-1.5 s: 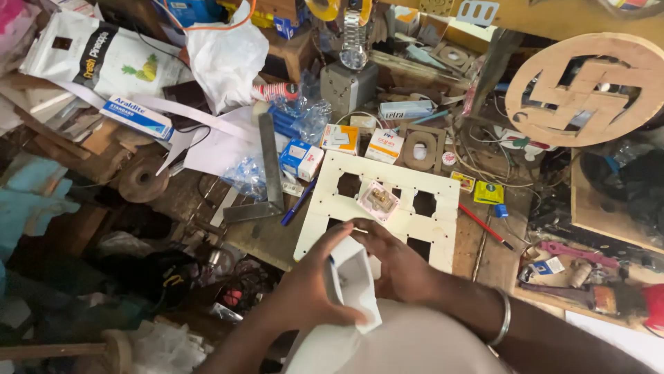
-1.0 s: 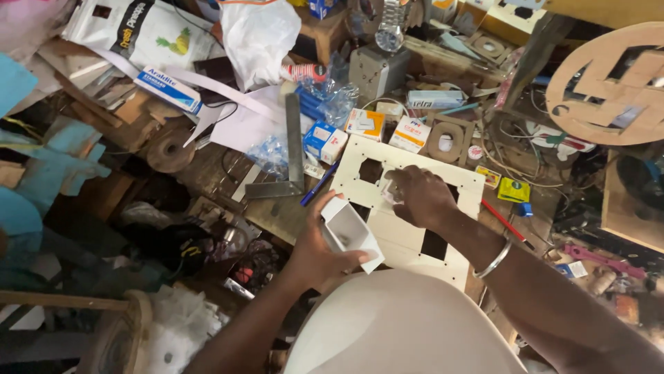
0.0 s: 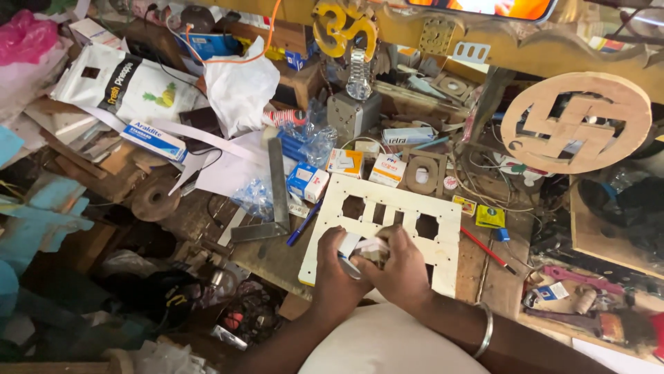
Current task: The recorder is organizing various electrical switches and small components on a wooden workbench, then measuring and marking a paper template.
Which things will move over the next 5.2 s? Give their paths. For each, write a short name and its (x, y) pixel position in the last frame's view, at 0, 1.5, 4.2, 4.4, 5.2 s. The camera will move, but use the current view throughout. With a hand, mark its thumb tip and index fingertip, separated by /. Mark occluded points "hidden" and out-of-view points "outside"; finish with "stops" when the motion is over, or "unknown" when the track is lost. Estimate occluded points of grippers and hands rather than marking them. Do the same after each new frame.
blue and white socket carton: (351, 252) (355, 263) (335, 134) stops
white indicator with red lens: (298, 209) (298, 209) (298, 209) (298, 209) (314, 210)
left hand: (378, 275)/(339, 231) (361, 266)/(362, 251) (308, 229)/(304, 208) (307, 227)/(300, 209) (304, 219)/(307, 209)
right hand: (357, 262)/(382, 237) (391, 250)/(373, 237) unknown

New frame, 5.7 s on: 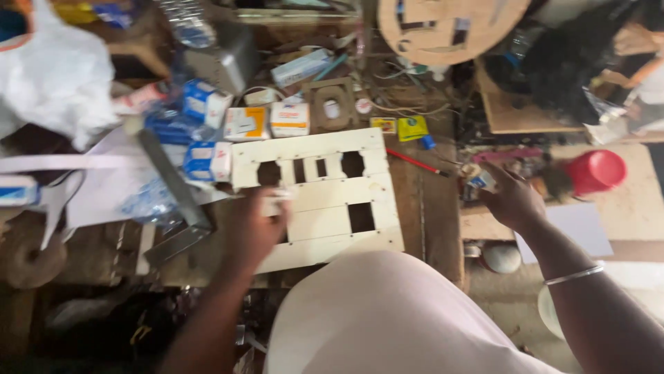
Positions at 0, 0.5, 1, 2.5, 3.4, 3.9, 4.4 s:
small narrow blue and white carton: (478, 180) (437, 197) (339, 227) (323, 252) (272, 240) (265, 240) (283, 237)
white indicator with red lens: (276, 199) hidden hidden hidden (306, 217) (312, 205) (316, 224)
left hand: (283, 205)/(271, 192) (340, 221)/(327, 202) (346, 232)/(330, 227) (319, 247)/(318, 236) (303, 244)/(283, 215) (291, 239)/(268, 213) (296, 241)/(284, 210)
right hand: (480, 192)/(488, 159) (445, 201)/(446, 178) (352, 243)/(344, 207) (347, 248)/(329, 225) (317, 237)/(297, 194) (322, 215)/(306, 202) (329, 216)/(322, 219)

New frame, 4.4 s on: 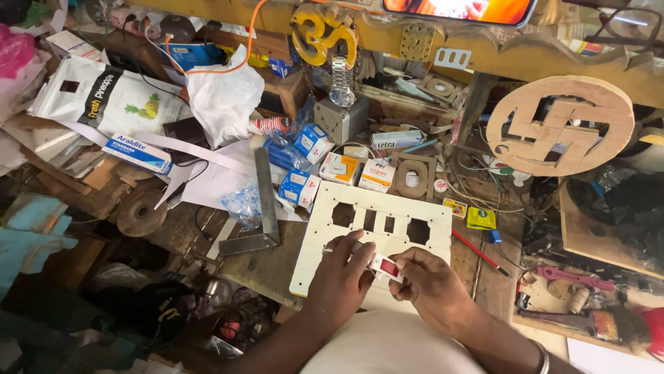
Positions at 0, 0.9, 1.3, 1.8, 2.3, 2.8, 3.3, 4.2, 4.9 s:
small narrow blue and white carton: (365, 265) (376, 279) (381, 285) (389, 284) (375, 279) (375, 291) (374, 295) stops
left hand: (366, 275)/(369, 243) (376, 274)/(381, 246) (372, 283)/(384, 252) (379, 290)/(389, 252) (395, 295)/(378, 243) (383, 290)/(393, 258) (373, 262)/(399, 265) (364, 257)/(390, 281) (366, 257)/(381, 287)
right hand: (402, 264)/(394, 264) (401, 262)/(400, 264) (393, 267)/(391, 264) (389, 265)/(389, 263) (389, 280)/(387, 275) (387, 286)/(375, 273) (391, 280)/(381, 275) (393, 285)/(383, 273) (383, 287)/(382, 278)

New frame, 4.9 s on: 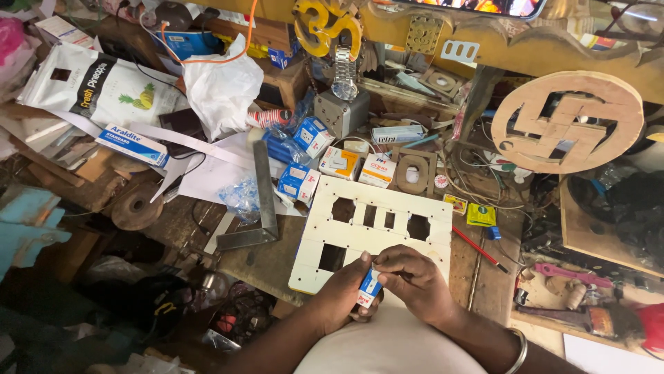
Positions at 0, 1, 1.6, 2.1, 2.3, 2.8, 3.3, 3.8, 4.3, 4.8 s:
small narrow blue and white carton: (369, 287) (374, 277) (361, 279) (291, 206) (290, 215) (290, 218) (289, 221) stops
small white switch: (301, 207) (301, 207) (301, 207) hidden hidden hidden hidden hidden (402, 255) (402, 256)
left hand: (365, 251)/(380, 281) (369, 245)/(386, 274) (358, 245)/(373, 270) (297, 208)/(285, 200) (288, 205)/(275, 197) (302, 204)/(280, 195) (304, 201)/(279, 196) (394, 274)/(368, 244) (241, 191)/(213, 171) (230, 198)/(223, 193)
right hand: (382, 281)/(381, 272) (388, 262)/(383, 260) (378, 282)/(370, 262) (393, 283)/(386, 255) (399, 283)/(393, 258) (410, 282)/(404, 263) (406, 283)/(401, 264) (383, 282)/(384, 257) (398, 270)/(403, 253) (406, 269)/(407, 249)

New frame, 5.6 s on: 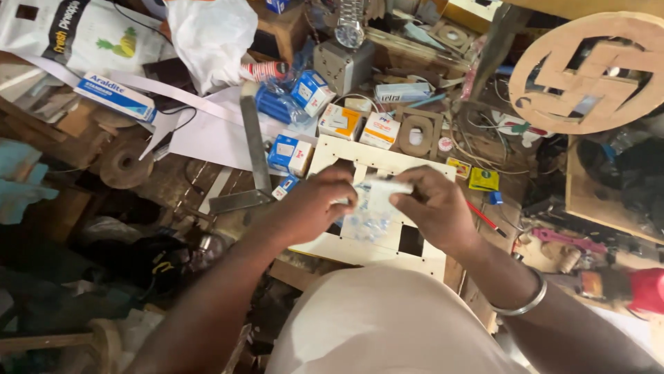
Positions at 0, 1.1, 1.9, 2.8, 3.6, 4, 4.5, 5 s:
small white switch: (388, 189) (378, 230) hidden hidden hidden hidden hidden hidden
clear plastic packet with blue print: (368, 216) (372, 249) (379, 232) (372, 253) (272, 200) (217, 206) (327, 216) (411, 273)
wooden switchboard box with white cut-out face: (373, 208) (373, 208) (373, 208) (373, 208) (376, 213) (373, 211) (439, 227) (435, 250)
left hand: (350, 210)/(350, 204) (383, 234)/(377, 221) (381, 240)/(375, 232) (381, 264)/(375, 251) (258, 206)/(266, 205) (201, 217)/(211, 212) (302, 227)/(303, 219) (402, 270)/(387, 259)
right hand: (396, 198)/(402, 183) (385, 251)/(384, 244) (394, 237)/(395, 235) (391, 259)/(389, 247) (406, 274)/(394, 240) (428, 305)/(417, 251) (508, 293)/(476, 254) (498, 305)/(466, 270)

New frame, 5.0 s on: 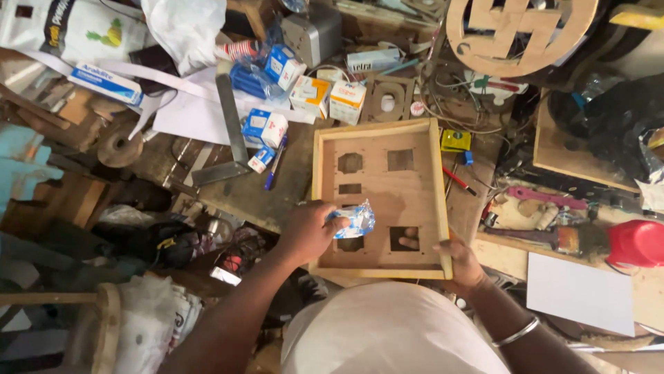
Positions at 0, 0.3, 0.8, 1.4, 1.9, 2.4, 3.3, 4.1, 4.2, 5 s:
blue and white socket carton: (284, 66) (284, 66) (284, 66) (284, 66) (284, 66) (284, 66) (278, 54) (282, 78) (315, 106) (378, 145)
clear plastic packet with blue print: (354, 220) (344, 217) (320, 202) stops
wooden switchboard box with white cut-out face: (380, 199) (371, 199) (368, 199) (362, 197) (363, 199) (363, 197) stops
blue and white carton with red logo: (265, 129) (265, 129) (265, 129) (264, 107) (340, 141) stops
left hand: (348, 219)/(337, 211) (345, 203)/(336, 199) (338, 189)/(350, 187) (270, 123)/(248, 107) (350, 156)/(331, 131) (268, 140)/(252, 116) (287, 74)/(276, 42) (292, 82)/(264, 59) (318, 107)/(300, 82) (346, 107)/(348, 70)
right hand: (441, 249)/(417, 221) (424, 236)/(427, 218) (419, 240)/(422, 228) (412, 239)/(416, 226) (414, 237)/(424, 221) stops

